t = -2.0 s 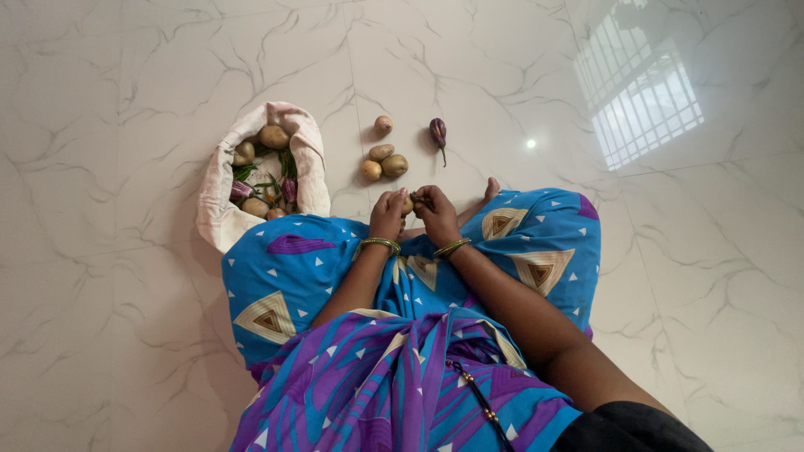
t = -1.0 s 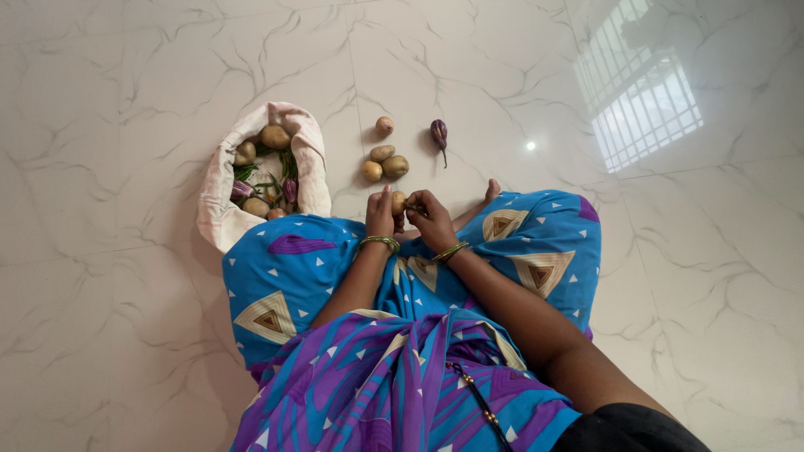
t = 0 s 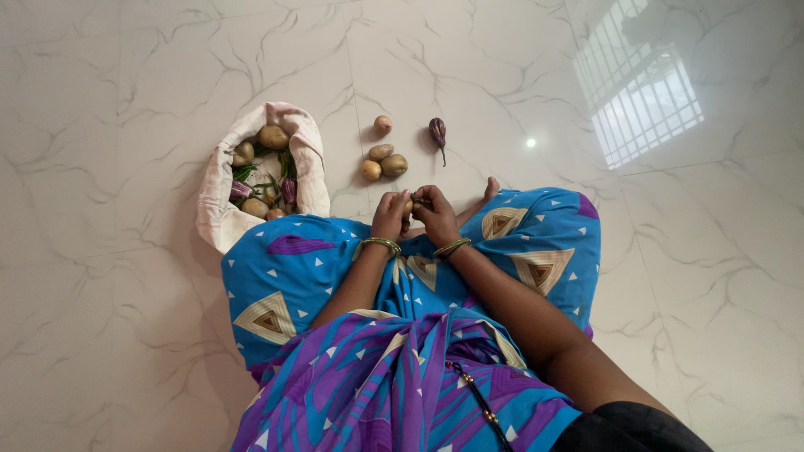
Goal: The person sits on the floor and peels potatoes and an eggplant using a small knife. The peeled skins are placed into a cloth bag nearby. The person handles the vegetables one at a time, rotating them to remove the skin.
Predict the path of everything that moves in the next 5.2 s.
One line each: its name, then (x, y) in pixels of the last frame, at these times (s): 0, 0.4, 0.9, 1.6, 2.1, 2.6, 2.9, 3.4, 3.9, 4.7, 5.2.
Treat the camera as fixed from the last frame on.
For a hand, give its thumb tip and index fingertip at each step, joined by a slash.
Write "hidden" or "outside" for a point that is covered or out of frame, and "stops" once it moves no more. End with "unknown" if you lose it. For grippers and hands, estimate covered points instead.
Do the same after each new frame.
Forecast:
small brown potato: (407, 206) hidden hidden (409, 211) (398, 211) (395, 202) (403, 209) (393, 205) (407, 208) (397, 200) (390, 191)
small dark peeling tool: (420, 200) (419, 205) (419, 201) (417, 200) (413, 204) (403, 215) (416, 201) (401, 215) (419, 197) (404, 217) (401, 216)
left hand: (406, 192)/(407, 202) (408, 191)/(395, 202) (407, 193)/(401, 201) (405, 194)/(404, 202) (392, 192)/(397, 201) (389, 185)/(388, 193) (396, 192)/(403, 206) (382, 188)/(386, 198) (403, 191)/(408, 210) (384, 190)/(398, 197) (390, 180)/(385, 187)
right hand: (414, 205)/(416, 196) (411, 208)/(414, 200) (414, 204)/(416, 196) (413, 204)/(414, 197) (409, 209)/(410, 200) (401, 219)/(403, 207) (411, 208)/(413, 198) (399, 220)/(403, 212) (414, 202)/(416, 193) (406, 219)/(399, 210) (404, 219)/(397, 215)

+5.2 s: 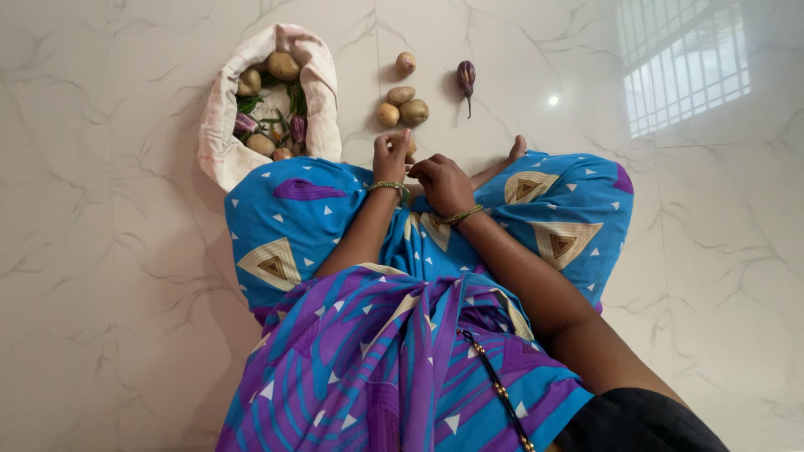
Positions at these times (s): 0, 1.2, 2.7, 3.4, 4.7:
small brown potato: (407, 146) (367, 95) (367, 103) stops
purple striped eggplant: (246, 123) (246, 123) hidden hidden (340, 90)
small dark peeling tool: (416, 173) (412, 173) (410, 175) (408, 174) (415, 149)
left hand: (407, 132)/(400, 139) (383, 92)/(369, 76) (279, 102)/(242, 89) (273, 106)/(235, 102) (347, 90)/(330, 82)
right hand: (419, 177)/(412, 173) (417, 178)/(409, 170) (416, 182)/(407, 172) (417, 181)/(407, 171) (416, 158)/(415, 144)

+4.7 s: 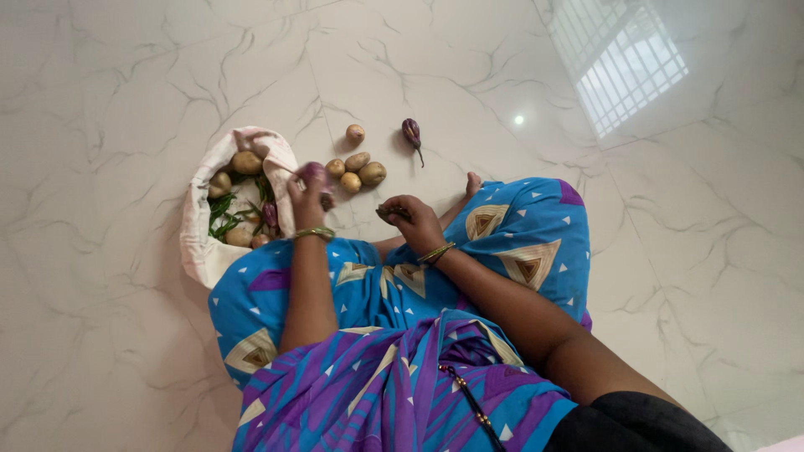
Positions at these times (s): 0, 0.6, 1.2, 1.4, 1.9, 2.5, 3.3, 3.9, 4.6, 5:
purple striped eggplant: (313, 176) (385, 216) (394, 226) (382, 221) (395, 231) (371, 217) (386, 235) (375, 231) stops
small dark peeling tool: (388, 211) (409, 215) (413, 208) (406, 213) (412, 211) (400, 223) (404, 218) (392, 234) (396, 226) (390, 234)
left hand: (319, 174)/(304, 169) (403, 222)/(386, 198) (406, 228)/(399, 213) (396, 218)/(388, 207) (404, 224)/(402, 212) (383, 209)/(380, 208) (388, 212)/(387, 217) (370, 206)/(370, 214) (376, 209)/(381, 218) (368, 205)/(372, 211)
right hand: (391, 219)/(387, 207) (402, 220)/(404, 209) (410, 215)/(407, 203) (404, 220)/(400, 210) (409, 216)/(407, 206) (397, 228)/(396, 218) (399, 224)/(397, 214) (390, 240)/(387, 233) (393, 231)/(392, 221) (388, 241)/(385, 233)

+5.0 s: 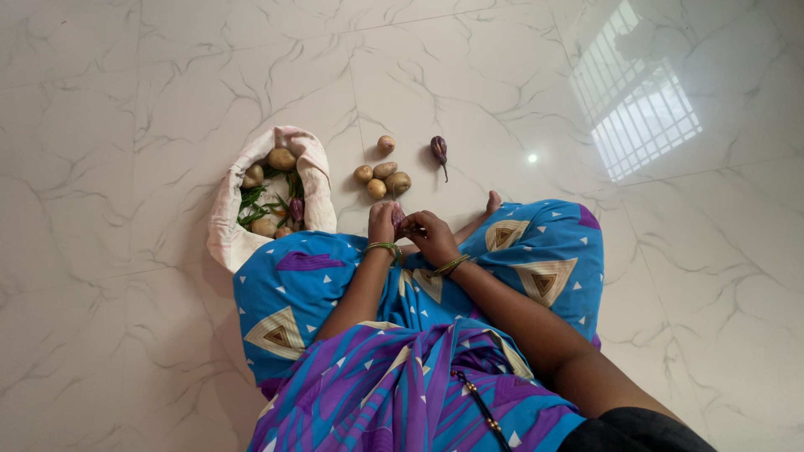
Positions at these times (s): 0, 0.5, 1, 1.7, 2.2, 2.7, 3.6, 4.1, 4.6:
small dark peeling tool: (410, 227) (423, 215) (406, 233) (419, 214) (408, 227) (426, 210) (413, 223) (424, 211) (413, 222)
left hand: (390, 199)/(392, 206) (411, 207)/(412, 215) (391, 201)/(386, 207) (407, 205)/(406, 215) (396, 200)/(388, 206) (411, 206)/(411, 217) (398, 201)/(399, 211) (412, 204)/(413, 216) (402, 202)/(396, 211)
right hand: (407, 234)/(405, 225) (418, 220)/(418, 212) (403, 238)/(402, 227) (416, 221)/(415, 213) (406, 233)/(407, 225) (425, 214)/(426, 206) (411, 225)/(410, 217) (420, 215)/(419, 208) (410, 226)/(410, 219)

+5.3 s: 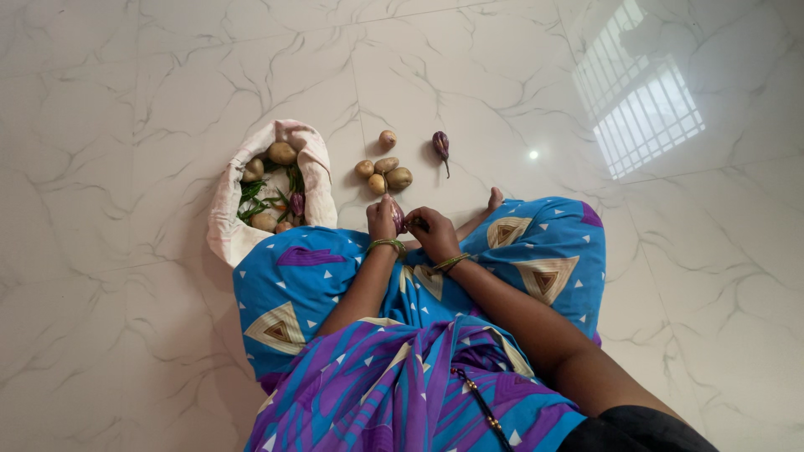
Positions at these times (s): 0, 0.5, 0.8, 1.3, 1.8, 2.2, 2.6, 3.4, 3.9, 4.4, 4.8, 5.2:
purple striped eggplant: (397, 217) (413, 222) (400, 218) (409, 218) (397, 217) (411, 220) (400, 217) (405, 220) (406, 215) (400, 215) (414, 223) (401, 220)
small dark peeling tool: (415, 222) (428, 207) (414, 220) (424, 211) (412, 224) (427, 211) (413, 221) (419, 216) (422, 215) (418, 218) (427, 212) (411, 213)
left hand: (386, 193)/(393, 207) (410, 201)/(415, 212) (398, 197)/(393, 203) (403, 199)/(411, 209) (387, 195)/(391, 204) (404, 200)/(411, 210) (397, 196)/(389, 205) (404, 200)/(401, 207) (399, 198)/(408, 208) (406, 198)/(398, 207) (412, 202)/(411, 208) (392, 196)/(400, 205)
right hand: (410, 226)/(410, 219) (421, 213)/(422, 205) (410, 224)/(409, 217) (420, 213)/(420, 206) (408, 228)/(407, 220) (421, 213)/(421, 207) (410, 225)/(409, 219) (414, 220)/(415, 215) (418, 220)/(419, 214) (412, 222)/(412, 218) (425, 214)/(425, 206) (412, 224)/(412, 206)

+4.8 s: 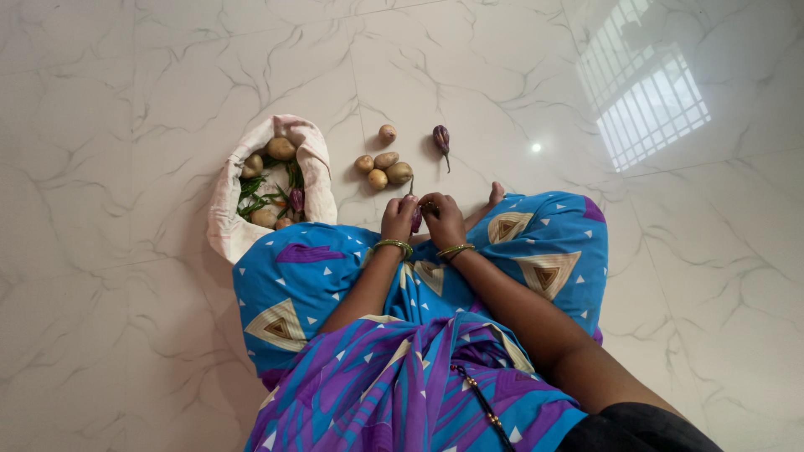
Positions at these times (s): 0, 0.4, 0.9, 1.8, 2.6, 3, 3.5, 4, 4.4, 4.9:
purple striped eggplant: (415, 217) (401, 215) (403, 219) (399, 211) (408, 213) (395, 207) (397, 208) (408, 213) (408, 215) (397, 211)
small dark peeling tool: (427, 206) (411, 207) (410, 214) (411, 214) (417, 208) (406, 225) (415, 218) (424, 209) (423, 206) (410, 222)
left hand: (412, 196)/(411, 202) (392, 190)/(400, 199) (392, 192)/(400, 204) (390, 191)/(394, 199) (401, 192)/(404, 202) (378, 193)/(389, 197) (381, 194)/(393, 196) (399, 193)/(411, 202) (413, 194)/(407, 200) (388, 191)/(396, 202)
right hand: (426, 208)/(425, 200) (412, 219)/(412, 200) (412, 218)/(406, 206) (409, 219)/(407, 210) (412, 213)/(412, 204) (406, 232)/(400, 221) (412, 224)/(411, 220) (421, 211)/(422, 206) (418, 211)/(417, 201) (412, 225)/(405, 220)

